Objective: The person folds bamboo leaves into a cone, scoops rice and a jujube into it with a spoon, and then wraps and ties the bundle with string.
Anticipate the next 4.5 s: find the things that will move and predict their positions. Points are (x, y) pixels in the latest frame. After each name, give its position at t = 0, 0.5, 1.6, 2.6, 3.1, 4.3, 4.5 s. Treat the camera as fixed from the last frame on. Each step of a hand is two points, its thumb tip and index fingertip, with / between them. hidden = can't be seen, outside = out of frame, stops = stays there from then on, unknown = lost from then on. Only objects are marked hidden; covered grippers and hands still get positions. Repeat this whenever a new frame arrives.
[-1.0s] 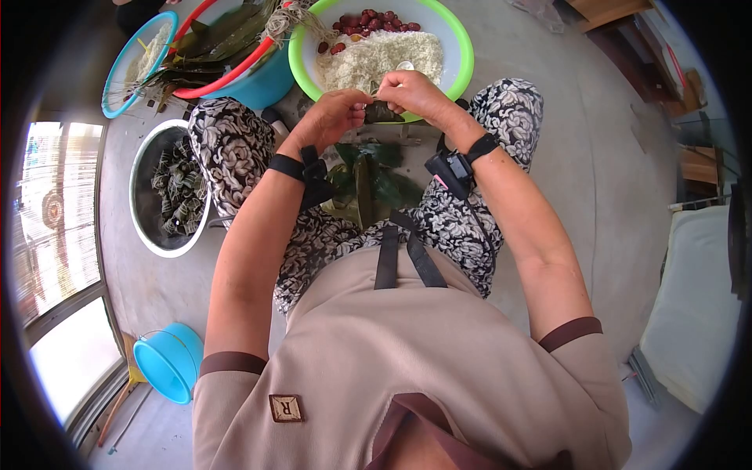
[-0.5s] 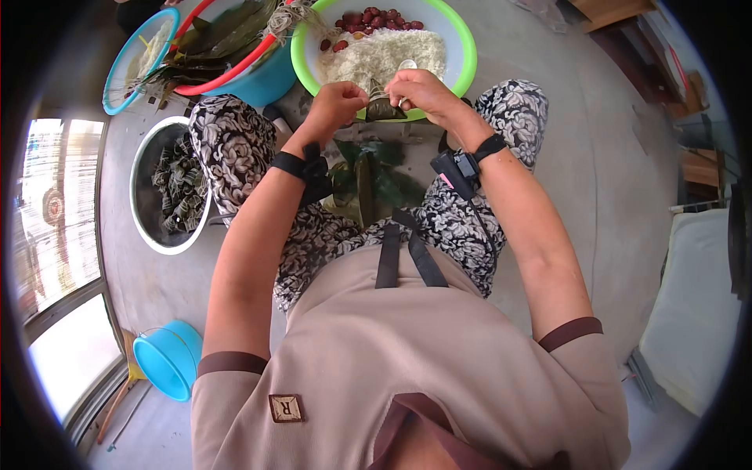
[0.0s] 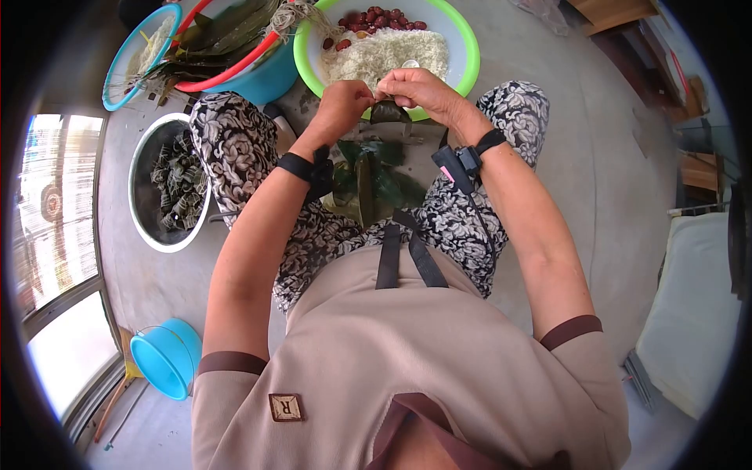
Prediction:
left hand: (372, 101)/(368, 100) (364, 81)/(355, 94) (380, 91)/(372, 83) (379, 93)/(377, 100) stops

